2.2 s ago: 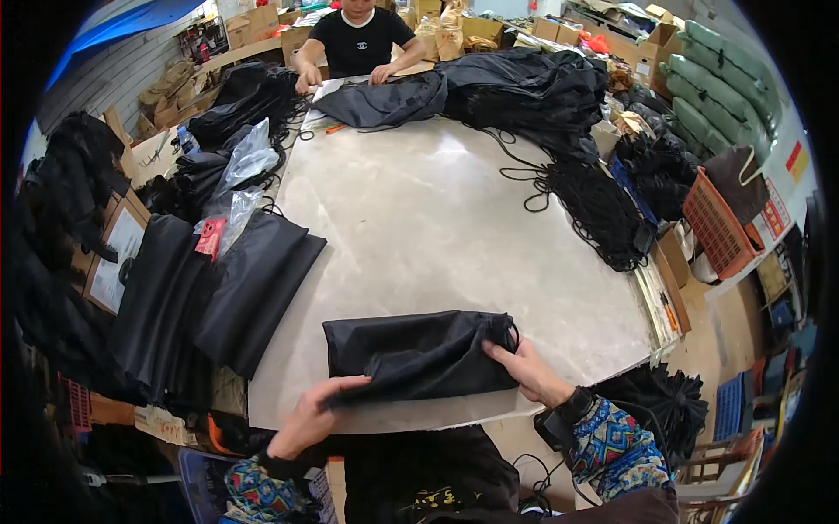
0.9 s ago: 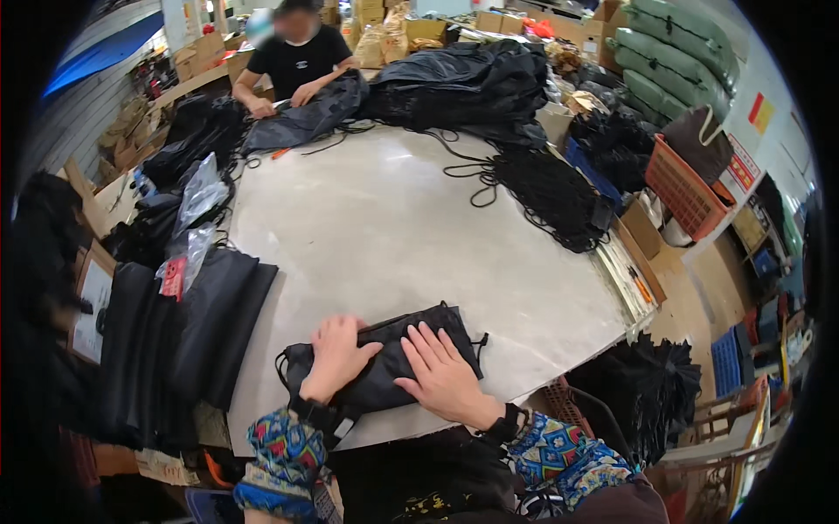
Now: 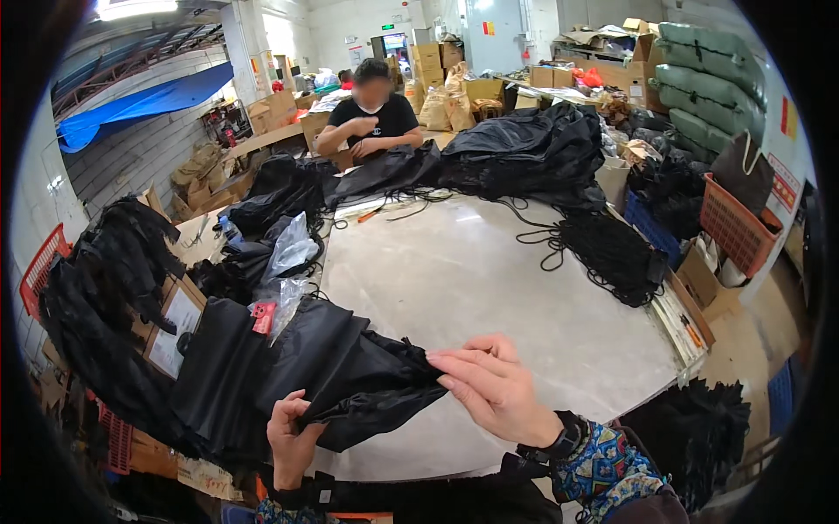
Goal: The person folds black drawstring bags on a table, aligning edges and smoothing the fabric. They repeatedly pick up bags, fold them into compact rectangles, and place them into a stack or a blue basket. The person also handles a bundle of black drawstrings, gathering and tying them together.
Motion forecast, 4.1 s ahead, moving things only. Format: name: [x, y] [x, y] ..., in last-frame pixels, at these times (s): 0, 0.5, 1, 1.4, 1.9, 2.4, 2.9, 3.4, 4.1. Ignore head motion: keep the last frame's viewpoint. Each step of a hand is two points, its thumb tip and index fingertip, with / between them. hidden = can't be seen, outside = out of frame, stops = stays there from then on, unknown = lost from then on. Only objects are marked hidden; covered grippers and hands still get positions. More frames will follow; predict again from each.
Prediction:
black drawstring bag: [367, 393] [385, 406] [293, 355] [298, 354] [290, 345] stops
black drawstring bag: hidden hidden hidden hidden hidden hidden outside outside [557, 412]
left hand: [325, 419]/[306, 409] [340, 424]/[325, 416] [273, 352]/[263, 344] [284, 344]/[266, 334] [273, 338]/[271, 325] [339, 349]/[330, 334] [493, 422]/[512, 390] [488, 433]/[512, 398] [512, 428]/[514, 424]
right hand: [442, 389]/[438, 355] [435, 435]/[434, 406] [435, 376]/[437, 329] [470, 407]/[466, 386] [558, 235]/[573, 215] unknown

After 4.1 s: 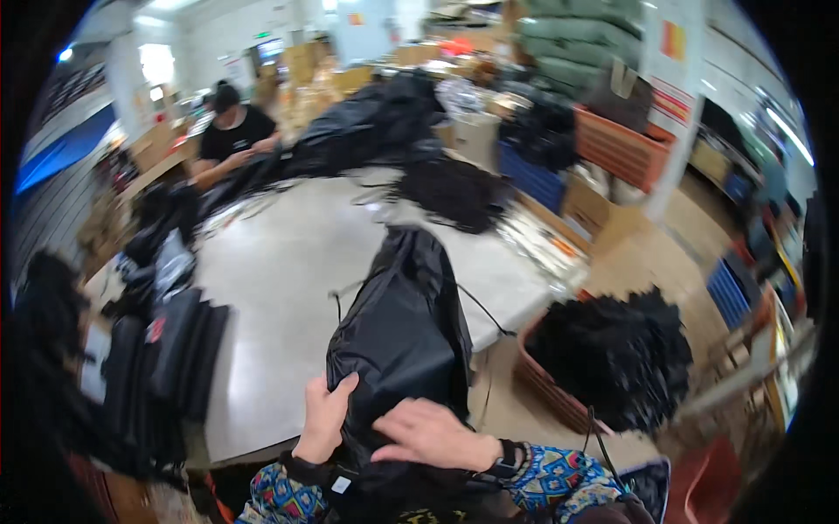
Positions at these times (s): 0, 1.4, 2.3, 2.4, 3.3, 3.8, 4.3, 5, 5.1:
black drawstring bag: [400, 351] [331, 338] [340, 337] [338, 337] [321, 335] [331, 340] [328, 349] [334, 361] [336, 360]
left hand: [356, 375]/[362, 371] [230, 351]/[231, 363] [313, 345]/[306, 322] [310, 347]/[303, 323] [308, 353]/[301, 351] [255, 332]/[262, 325] [292, 308]/[286, 295] [307, 343]/[318, 317] [316, 351]/[331, 326]
right hand: [379, 453]/[383, 427] [308, 350]/[300, 319] [365, 286]/[369, 284] [377, 286]/[380, 287] [341, 348]/[351, 337] [366, 269]/[360, 268] [380, 282]/[368, 274] [378, 343]/[355, 335] [414, 339]/[379, 327]

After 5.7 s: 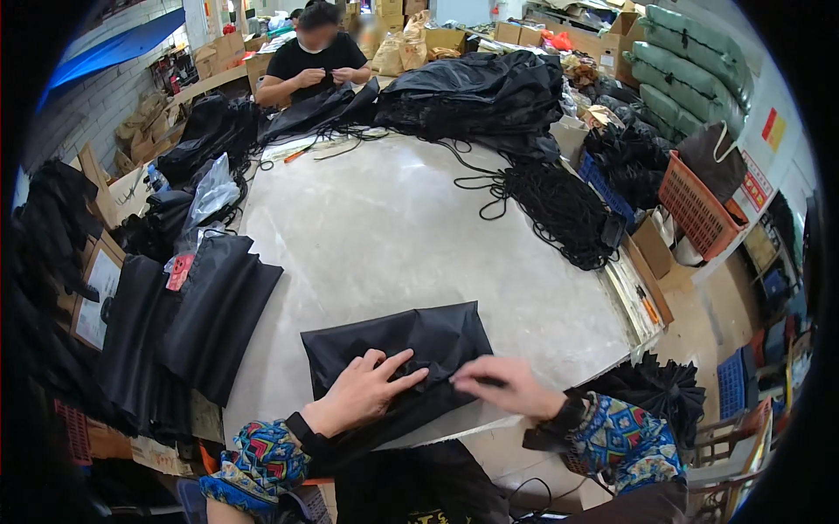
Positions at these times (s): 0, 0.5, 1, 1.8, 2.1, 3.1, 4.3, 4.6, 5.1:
black drawstring bag: [397, 371] [393, 370] [392, 355] [385, 355] [395, 356] [218, 308] hidden hidden hidden
stack of folded black bags: [219, 317] [219, 317] [219, 317] [219, 317] [219, 317] [228, 312] [293, 344] [263, 309] [251, 329]
left hand: [390, 389]/[422, 370] [335, 390]/[337, 384] [324, 362]/[308, 361] [391, 348]/[375, 320] [385, 344]/[374, 327] [201, 310]/[188, 296] [274, 336]/[284, 336] [249, 333]/[243, 297] [236, 337]/[218, 291]
right hand: [466, 390]/[457, 378] [442, 327]/[444, 325] [463, 315]/[470, 323] [421, 337]/[424, 304] [433, 333]/[439, 296] [215, 322]/[255, 318] [311, 349]/[312, 334] [314, 360]/[295, 304] [288, 364]/[280, 309]

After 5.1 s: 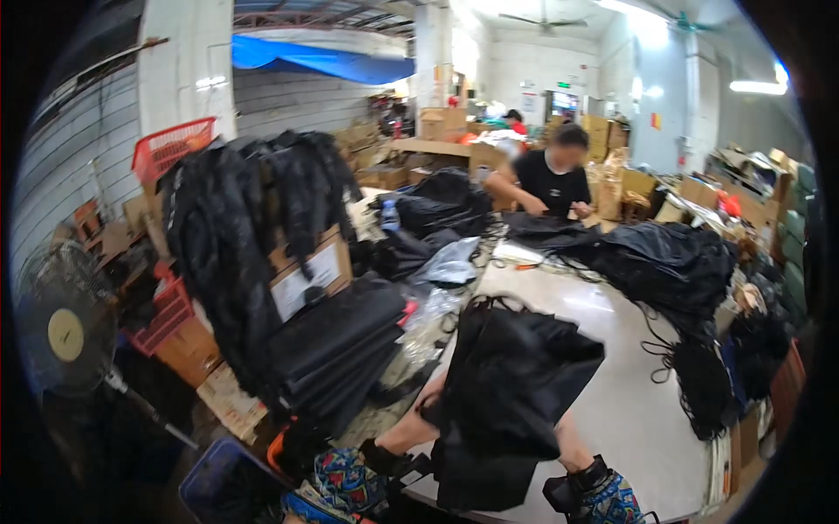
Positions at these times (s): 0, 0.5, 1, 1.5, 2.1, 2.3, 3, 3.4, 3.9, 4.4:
stack of folded black bags: [505, 400] [332, 306] [337, 343] [341, 345] [343, 345] [333, 347] [354, 352] [363, 361] [378, 368] [371, 374]
black fabric strip: [400, 389] [400, 389] [400, 389] [404, 359] [427, 343] [346, 322] [326, 324] [334, 336] [340, 348] [330, 365]
left hand: [484, 399]/[480, 358] [258, 319]/[264, 291] [325, 347]/[332, 315] [326, 351]/[334, 316] [331, 355]/[339, 322] [332, 360]/[336, 331] [328, 362]/[315, 361] [352, 371]/[353, 365] [357, 369]/[353, 367] [338, 388]/[335, 369]
right hand: [510, 434]/[518, 392] [336, 312]/[347, 307] [352, 358]/[359, 355] [413, 366]/[420, 367] [454, 312]/[456, 308] [362, 307]/[357, 299] [338, 329]/[336, 322] [346, 336]/[346, 332] [361, 350]/[358, 342] [358, 365]/[351, 358]

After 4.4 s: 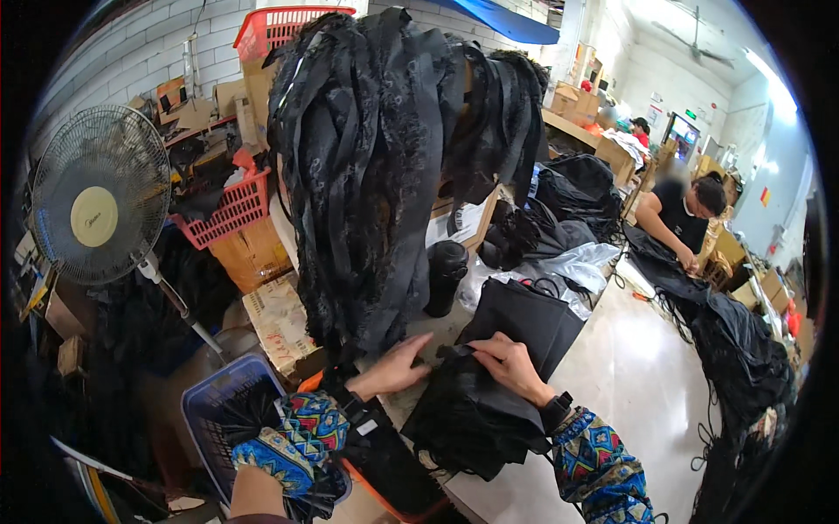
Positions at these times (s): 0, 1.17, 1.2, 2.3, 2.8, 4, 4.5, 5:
stack of folded black bags: [492, 373] [488, 373] [483, 372] [484, 366] [478, 362] [502, 377] [594, 469] [632, 518]
black fabric strip: [455, 352] [460, 329] [457, 329] [473, 326] [478, 331] [517, 371] [607, 453] [674, 476]
left hand: [434, 368]/[436, 342] [488, 319]/[485, 318] [505, 315]/[502, 313] [459, 334]/[465, 315] [457, 337]/[463, 337] [460, 331]/[467, 336] [580, 407]/[578, 421] [630, 474]/[630, 486]
right hand: [475, 355]/[471, 344] [470, 337]/[466, 330] [467, 340]/[461, 332] [474, 323]/[462, 327] [462, 330]/[463, 324] [537, 378]/[538, 379] [657, 453]/[638, 478] [741, 406]/[726, 407]

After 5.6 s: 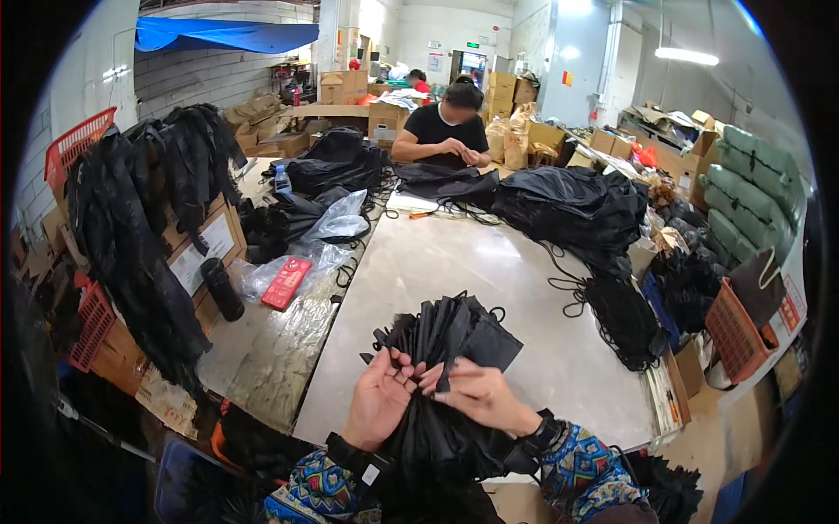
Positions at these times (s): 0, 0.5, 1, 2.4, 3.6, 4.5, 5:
stack of folded black bags: [443, 390] [442, 409] [452, 411] stops
black fabric strip: [419, 383] [429, 400] [436, 381] [427, 398] [440, 389] [442, 399] [442, 410]
left hand: [385, 350]/[398, 356] [389, 347]/[397, 359] [415, 367]/[423, 379] [396, 344]/[404, 354] [431, 394]/[435, 387] [426, 386]/[435, 386] [390, 375]/[392, 376]
right hand: [435, 398]/[444, 392] [474, 406]/[468, 422] [469, 375]/[476, 390] [447, 400]/[438, 409] [441, 396]/[434, 393] [451, 403]/[438, 393] [479, 421]/[469, 416]

